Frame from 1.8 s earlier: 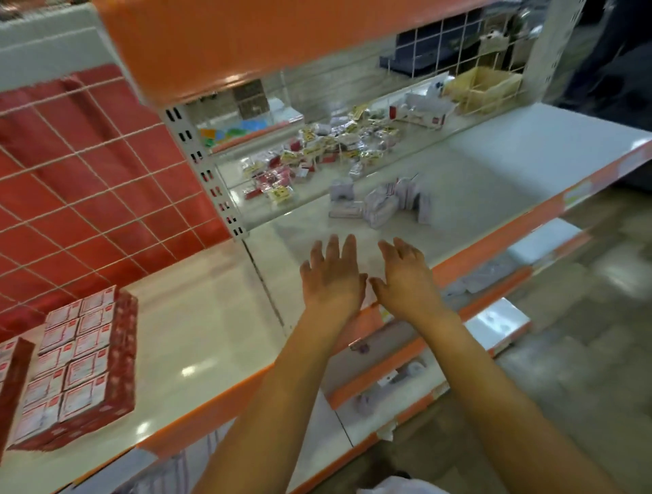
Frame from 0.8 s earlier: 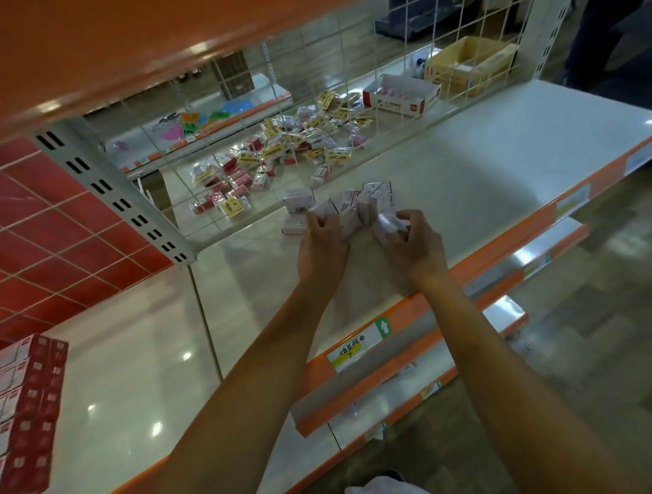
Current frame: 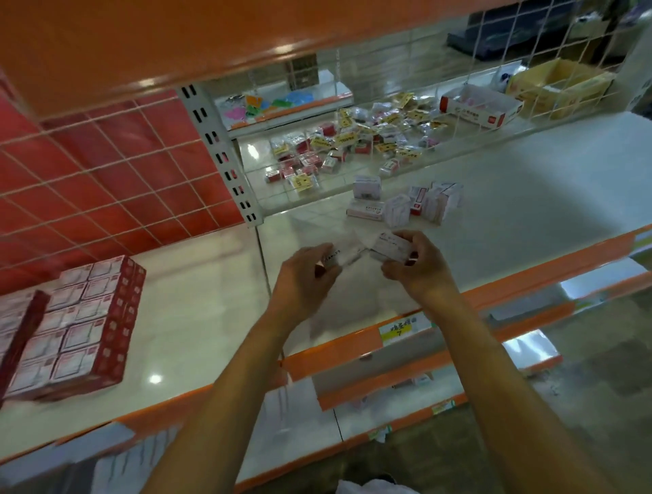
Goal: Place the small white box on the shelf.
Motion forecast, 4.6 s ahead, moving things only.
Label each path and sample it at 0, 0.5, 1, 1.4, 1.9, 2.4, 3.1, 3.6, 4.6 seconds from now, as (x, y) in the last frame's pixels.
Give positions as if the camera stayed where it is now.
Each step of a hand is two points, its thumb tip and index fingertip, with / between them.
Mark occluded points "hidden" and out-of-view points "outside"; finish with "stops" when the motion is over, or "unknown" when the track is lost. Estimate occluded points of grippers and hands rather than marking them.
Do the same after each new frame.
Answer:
small white staples box: (344, 254) (177, 317) outside outside outside outside outside outside outside
small white paper clip box: (392, 247) (238, 297) (2, 419) outside outside outside outside outside outside
left hand: (336, 264)/(332, 248) (191, 327)/(181, 291) outside outside outside outside outside outside outside
right hand: (383, 265)/(390, 236) (248, 315)/(247, 280) (33, 430)/(35, 382) outside outside outside outside outside outside

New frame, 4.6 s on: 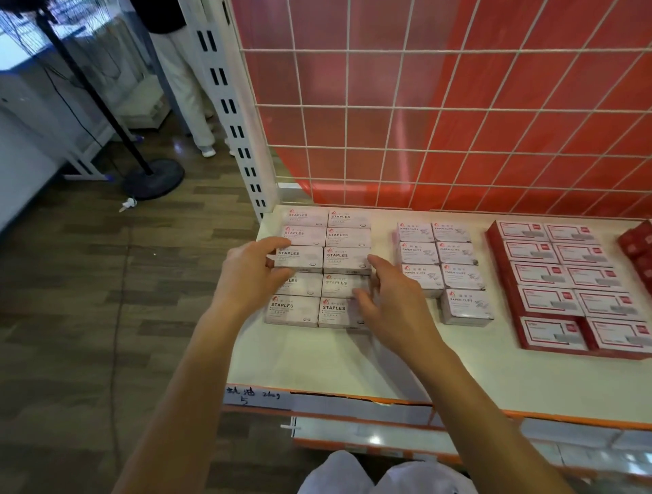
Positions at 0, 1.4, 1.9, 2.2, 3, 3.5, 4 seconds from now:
left hand: (290, 270)/(287, 239) (576, 334)/(569, 285) outside outside outside outside outside
right hand: (354, 284)/(365, 249) (596, 361)/(604, 314) outside outside outside outside outside

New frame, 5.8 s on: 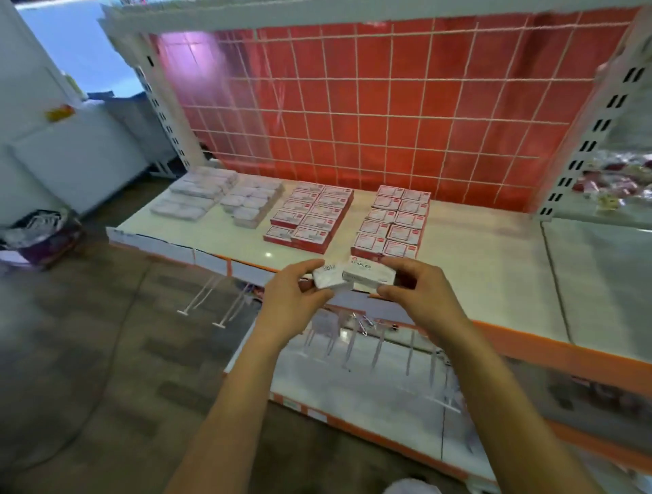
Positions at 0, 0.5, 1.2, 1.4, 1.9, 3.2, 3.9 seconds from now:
small white paper clip box: (331, 276) (254, 260) (235, 226) (231, 218) (220, 199) (202, 211) (213, 204)
small white staples box: (370, 272) (284, 253) (243, 217) (238, 212) (202, 203) (198, 209) (188, 208)
left hand: (330, 292)/(321, 260) (253, 269)/(251, 241) (219, 203)/(218, 189) (210, 198)/(212, 185) (172, 192)/(170, 179) (165, 198)/(169, 179) (177, 195)/(186, 169)
right hand: (376, 292)/(377, 260) (281, 260)/(276, 231) (231, 213)/(230, 191) (220, 215)/(221, 183) (204, 203)/(209, 183) (184, 212)/(195, 195) (207, 188)/(202, 198)

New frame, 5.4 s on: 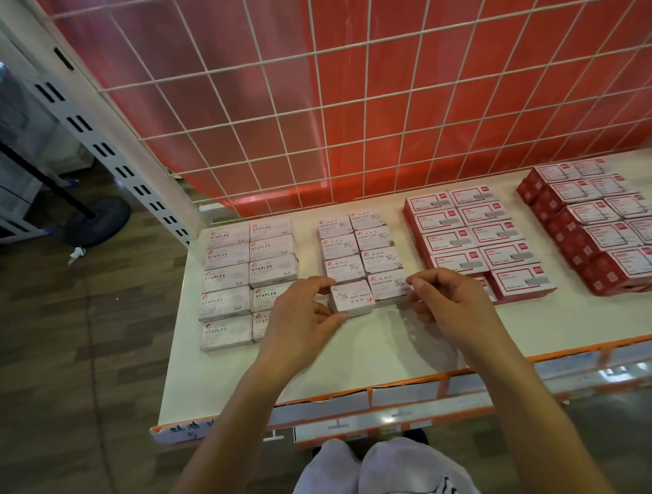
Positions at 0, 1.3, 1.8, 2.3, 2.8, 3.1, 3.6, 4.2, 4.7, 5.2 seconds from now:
left hand: (347, 312)/(337, 276) (342, 306)/(341, 266) (345, 306)/(339, 273) (344, 302)/(338, 275) (347, 307)/(338, 274) (384, 297)/(364, 255) (555, 322)/(546, 261) outside outside outside
right hand: (414, 279)/(405, 282) (366, 298)/(356, 255) (386, 290)/(382, 249) (387, 296)/(381, 257) (393, 303)/(383, 251) (404, 310)/(400, 256) (562, 344)/(571, 283) outside outside outside

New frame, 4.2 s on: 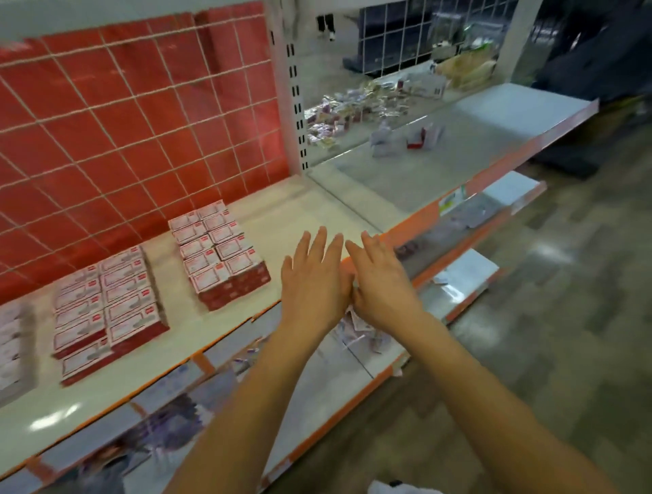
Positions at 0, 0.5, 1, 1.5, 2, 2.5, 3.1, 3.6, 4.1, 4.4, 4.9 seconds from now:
small red and white box: (416, 139) (416, 139) (416, 139) (417, 139) (425, 145) (428, 141) (420, 146) (366, 184) (310, 257) (260, 316) (120, 355)
small white paper clip box: (431, 136) (431, 136) (431, 136) (427, 133) (441, 145) (447, 151) (426, 150) (383, 180) (328, 240) (285, 279) (167, 309)
left hand: (346, 263)/(337, 227) (431, 209)/(418, 180) (441, 164)/(429, 136) (422, 145)/(411, 136) (434, 148)/(419, 144) (439, 137)/(425, 132) (430, 146)/(415, 141) (375, 186)/(368, 182) (297, 266)/(293, 251) (283, 314)/(245, 307) (141, 373)/(104, 353)
right hand: (355, 278)/(349, 233) (434, 223)/(429, 191) (444, 168)/(445, 142) (433, 128)/(429, 118) (444, 142)/(450, 138) (455, 147)/(455, 140) (435, 151)/(432, 136) (394, 182)/(386, 164) (339, 241)/(325, 223) (299, 284)/(279, 265) (172, 311)/(149, 291)

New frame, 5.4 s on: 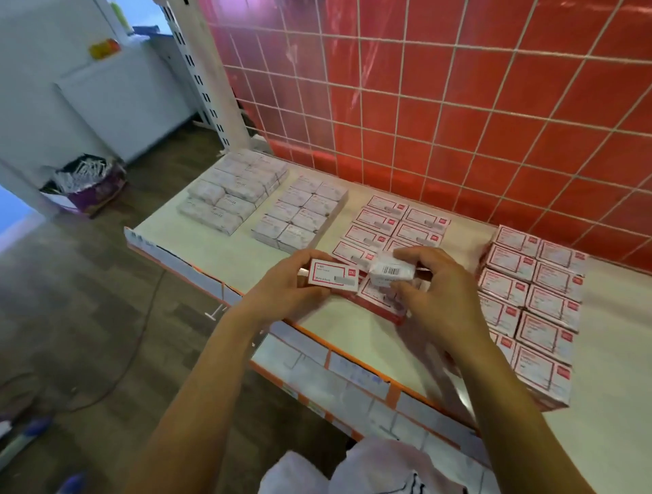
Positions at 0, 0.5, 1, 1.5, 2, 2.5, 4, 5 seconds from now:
small white paper clip box: (391, 271) (366, 252) (321, 224) (253, 205) (227, 192) (221, 186) (251, 197) (267, 218)
left hand: (333, 290)/(337, 262) (334, 279)/(330, 240) (309, 246)/(301, 218) (247, 216)/(252, 176) (219, 203)/(223, 173) (210, 195)/(214, 169) (238, 203)/(250, 173) (257, 225)/(269, 199)
right hand: (394, 278)/(393, 247) (367, 256)/(372, 227) (321, 228)/(328, 204) (267, 193)/(262, 201) (247, 183)/(236, 186) (238, 197)/(234, 175) (254, 213)/(266, 188) (300, 236)/(307, 212)

